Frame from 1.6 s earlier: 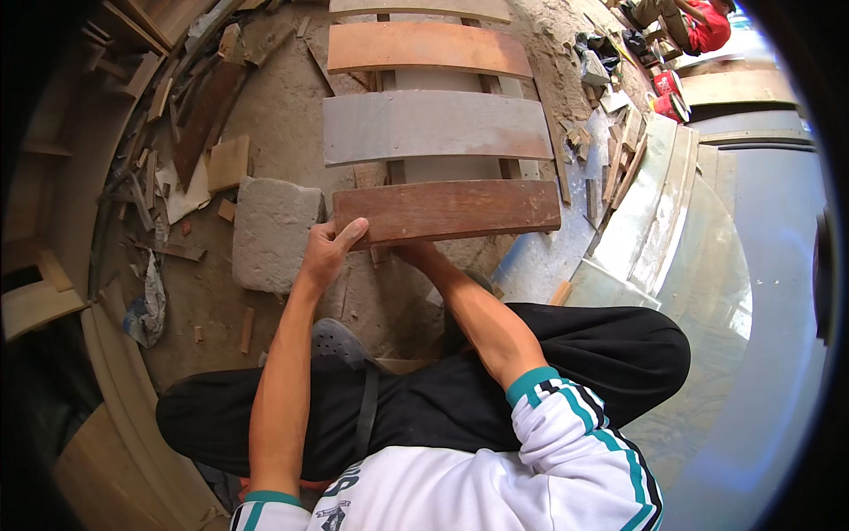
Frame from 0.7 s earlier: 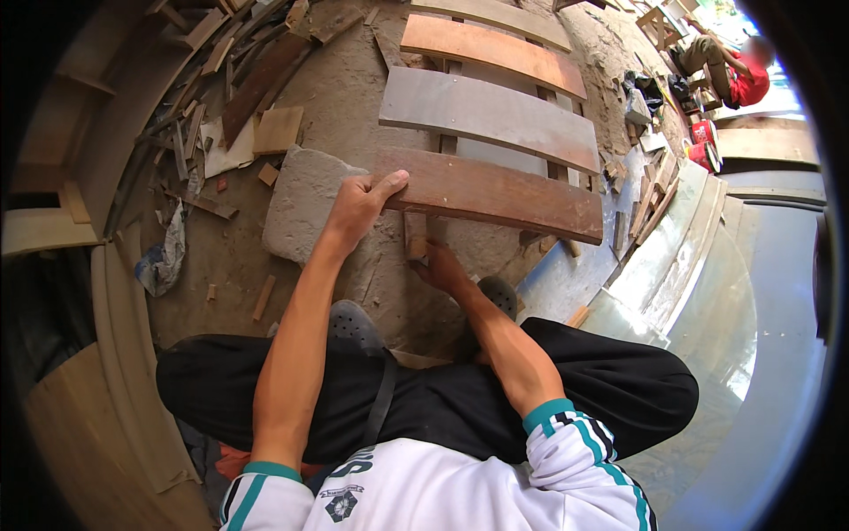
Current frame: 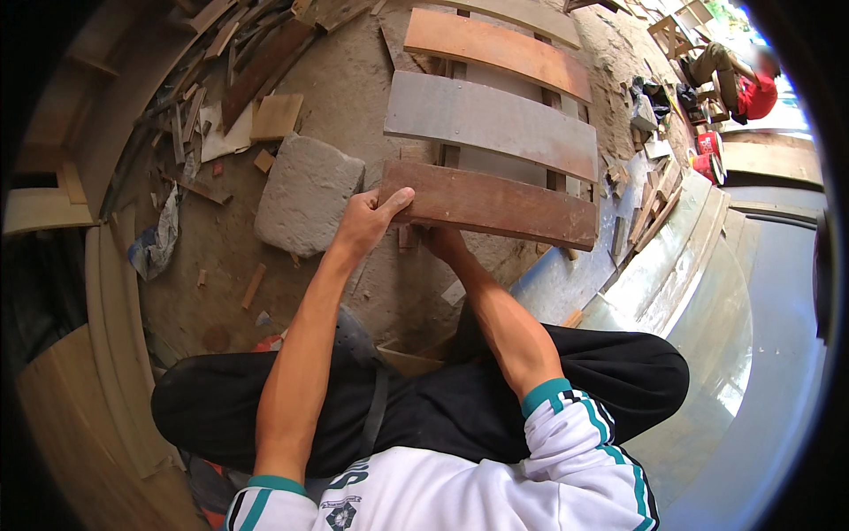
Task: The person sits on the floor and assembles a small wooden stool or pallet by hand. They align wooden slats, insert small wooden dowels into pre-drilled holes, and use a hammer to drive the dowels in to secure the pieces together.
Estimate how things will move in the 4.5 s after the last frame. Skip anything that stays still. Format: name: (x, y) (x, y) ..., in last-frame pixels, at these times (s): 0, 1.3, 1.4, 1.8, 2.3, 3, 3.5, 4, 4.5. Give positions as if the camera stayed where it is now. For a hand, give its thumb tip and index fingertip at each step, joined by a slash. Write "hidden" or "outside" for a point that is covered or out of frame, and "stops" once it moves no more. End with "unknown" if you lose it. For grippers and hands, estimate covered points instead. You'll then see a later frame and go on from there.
left hand: (410, 189)/(413, 199) (422, 200)/(413, 190) stops

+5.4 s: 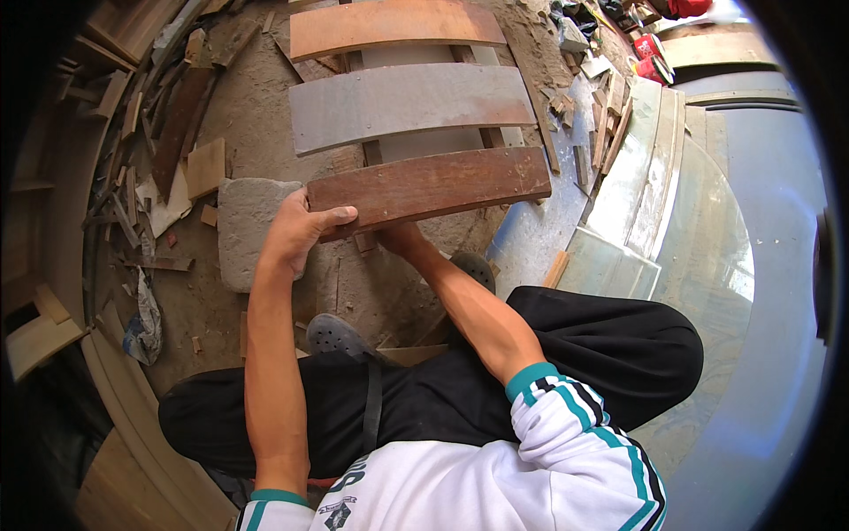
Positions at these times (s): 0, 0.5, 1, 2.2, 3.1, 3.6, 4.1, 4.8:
right hand: (367, 212)/(362, 201) (354, 242)/(354, 216) (358, 235)/(361, 212) (356, 226)/(356, 207) (368, 220)/(369, 203) (364, 211)/(361, 197) (368, 214)/(367, 197) (369, 212)/(367, 195)

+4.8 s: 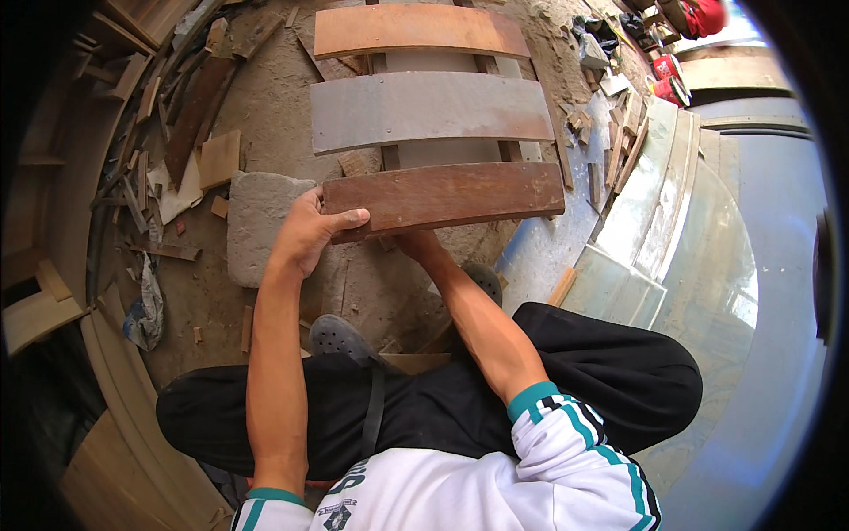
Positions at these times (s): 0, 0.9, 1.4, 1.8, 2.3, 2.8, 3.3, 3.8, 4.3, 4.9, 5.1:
slatted wooden frame: (432, 108) (434, 105) (434, 108) (425, 78) stops
left hand: (368, 213)/(353, 193) (374, 207)/(364, 191) (366, 207)/(362, 192) (337, 182)/(317, 186) (445, 102)/(427, 108) (589, 89)/(572, 74) (554, 134)/(531, 108) (556, 93)/(538, 61) (560, 97)/(545, 71) (562, 105)/(545, 77) (562, 105)/(545, 77)
right hand: (381, 216)/(381, 199) (378, 215)/(376, 199) (374, 215)/(371, 201) (427, 240)/(430, 221) (619, 198)/(631, 197) (590, 91)/(591, 92) (563, 109)/(565, 105) (571, 103)/(571, 103) (601, 54)/(598, 58) (582, 44)/(578, 38) (583, 43)/(579, 41)

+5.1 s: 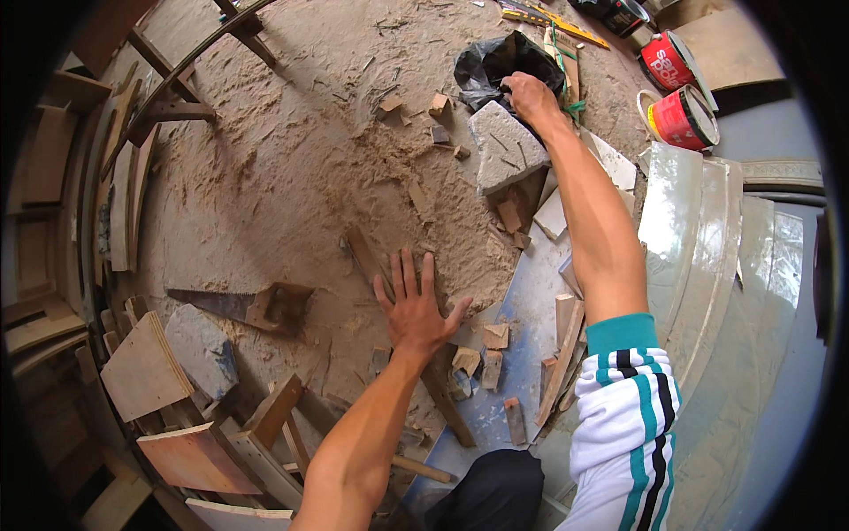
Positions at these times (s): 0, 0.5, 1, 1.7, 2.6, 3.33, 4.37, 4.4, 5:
small metal nail: hidden hidden (543, 74) (412, 357) outside outside hidden hidden hidden
right hand: (507, 89)/(501, 84) (501, 89)/(501, 84) (536, 76)/(528, 75) (410, 372)/(407, 367) outside outside (446, 453)/(448, 447) (448, 452)/(450, 447) (520, 435)/(528, 427)

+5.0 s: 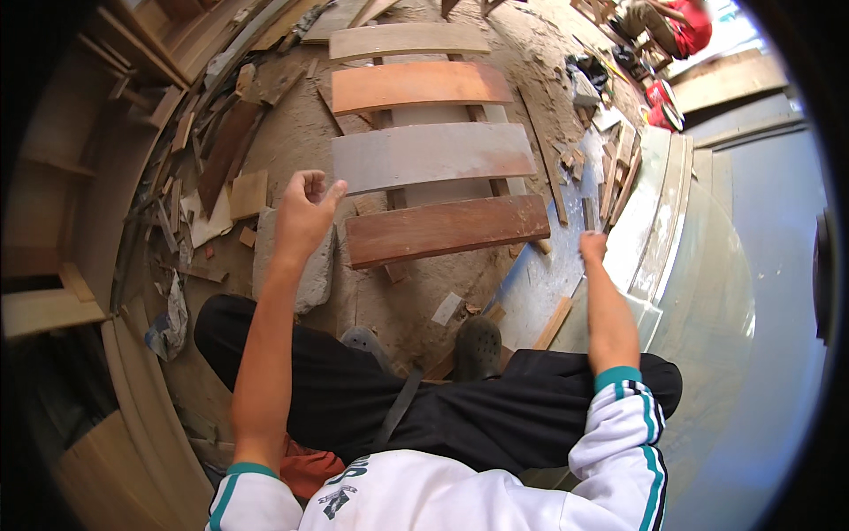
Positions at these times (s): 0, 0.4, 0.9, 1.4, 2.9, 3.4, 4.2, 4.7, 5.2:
slatted wooden frame: (431, 149) (431, 149) (422, 145) (424, 154) (441, 160) (435, 157) (450, 154) stops
left hand: (345, 182)/(326, 178) (359, 205)/(353, 215) (381, 217)/(385, 218) (369, 221)/(382, 231) (375, 259)/(377, 246) (378, 258)/(376, 244) (413, 327)/(383, 302) (472, 324)/(454, 291) (479, 256)/(463, 246)
right hand: (583, 233)/(584, 238) (560, 112)/(556, 113) (419, 181)/(423, 187) (408, 269)/(422, 284) (444, 265)/(447, 263) (474, 273)/(475, 274) (510, 262)/(512, 260) (487, 229)/(489, 228) (498, 224)/(498, 223)

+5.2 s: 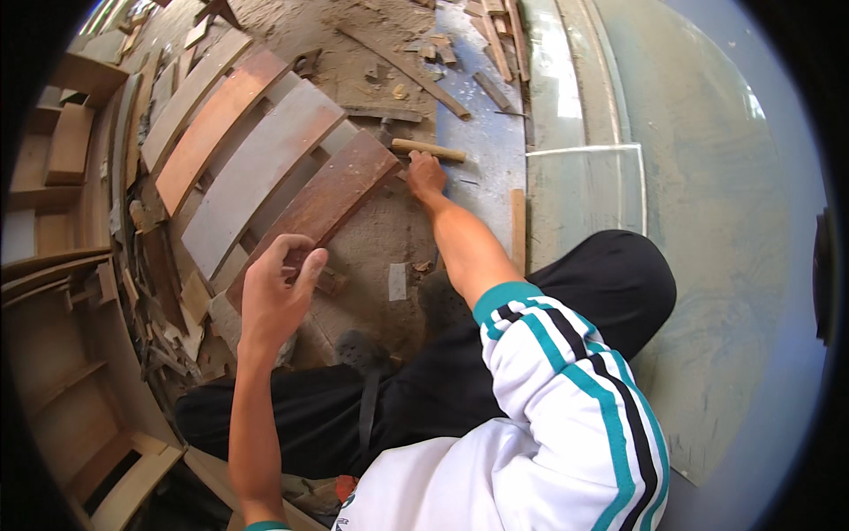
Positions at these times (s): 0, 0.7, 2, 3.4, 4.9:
small thin wooden stick: hidden (404, 162) (390, 184) hidden (333, 300)
left hand: (324, 253)/(312, 250) (342, 169)/(332, 145) (331, 169)/(330, 149) (336, 172)/(342, 146) (201, 190)/(202, 178)
right hand: (410, 161)/(411, 158) (406, 165)/(415, 162) (383, 194)/(381, 192) (386, 191)/(389, 197) (343, 305)/(344, 305)

